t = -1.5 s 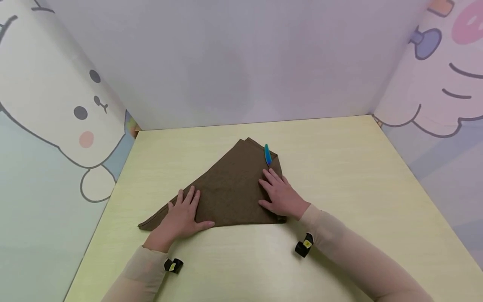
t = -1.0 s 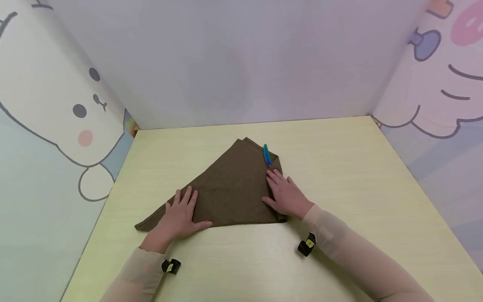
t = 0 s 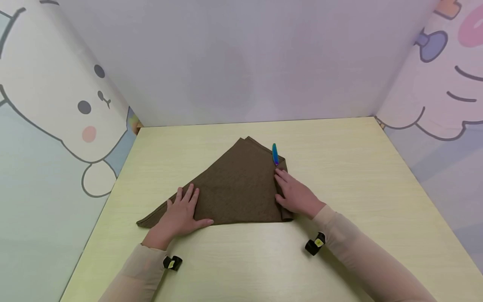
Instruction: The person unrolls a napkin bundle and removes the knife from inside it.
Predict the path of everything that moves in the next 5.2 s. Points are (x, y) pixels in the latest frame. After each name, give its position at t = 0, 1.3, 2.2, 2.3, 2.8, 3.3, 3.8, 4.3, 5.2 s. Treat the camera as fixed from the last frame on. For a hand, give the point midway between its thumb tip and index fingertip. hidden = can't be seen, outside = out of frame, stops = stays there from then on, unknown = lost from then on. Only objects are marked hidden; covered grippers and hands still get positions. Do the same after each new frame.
iridescent table knife: (276, 161) (279, 163) (279, 164) (279, 164) (279, 164) (281, 164) (283, 163) (289, 163) (289, 163)
right hand: (276, 186) (286, 184) (281, 186) (281, 185) (282, 185) (287, 183) (290, 182) (296, 181) (301, 181)

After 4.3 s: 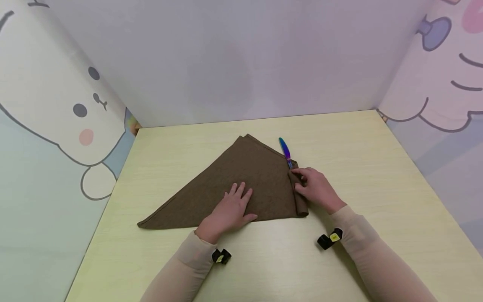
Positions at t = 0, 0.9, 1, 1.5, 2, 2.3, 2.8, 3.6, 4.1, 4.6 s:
right hand: (296, 178) (301, 178) (302, 178) (296, 184) (292, 189) (293, 186) (296, 185) (301, 184) (304, 184) (308, 185)

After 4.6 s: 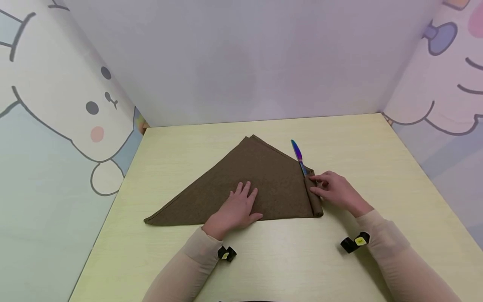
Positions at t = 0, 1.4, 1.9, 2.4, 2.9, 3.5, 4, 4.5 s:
right hand: (313, 185) (309, 189) (314, 188) (318, 188) (324, 188) (325, 189) (317, 201) (320, 201)

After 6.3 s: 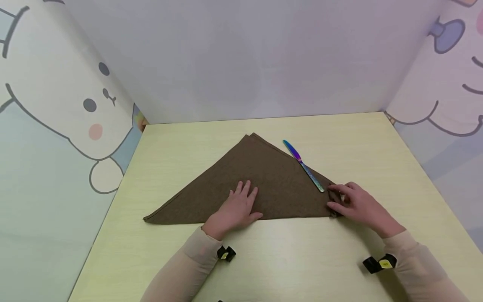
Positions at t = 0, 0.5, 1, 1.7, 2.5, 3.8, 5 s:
right hand: (332, 200) (337, 202) (353, 208) (361, 199) (363, 207) (314, 185) (313, 184)

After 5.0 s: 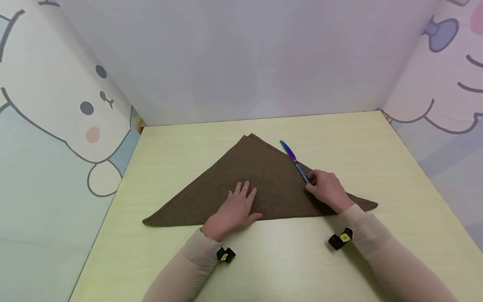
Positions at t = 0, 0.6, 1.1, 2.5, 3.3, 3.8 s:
iridescent table knife: (297, 164) (296, 165) (295, 165) (319, 148) (328, 151) (327, 153)
right hand: (311, 184) (312, 186) (309, 185) (328, 164) (336, 168) (334, 171)

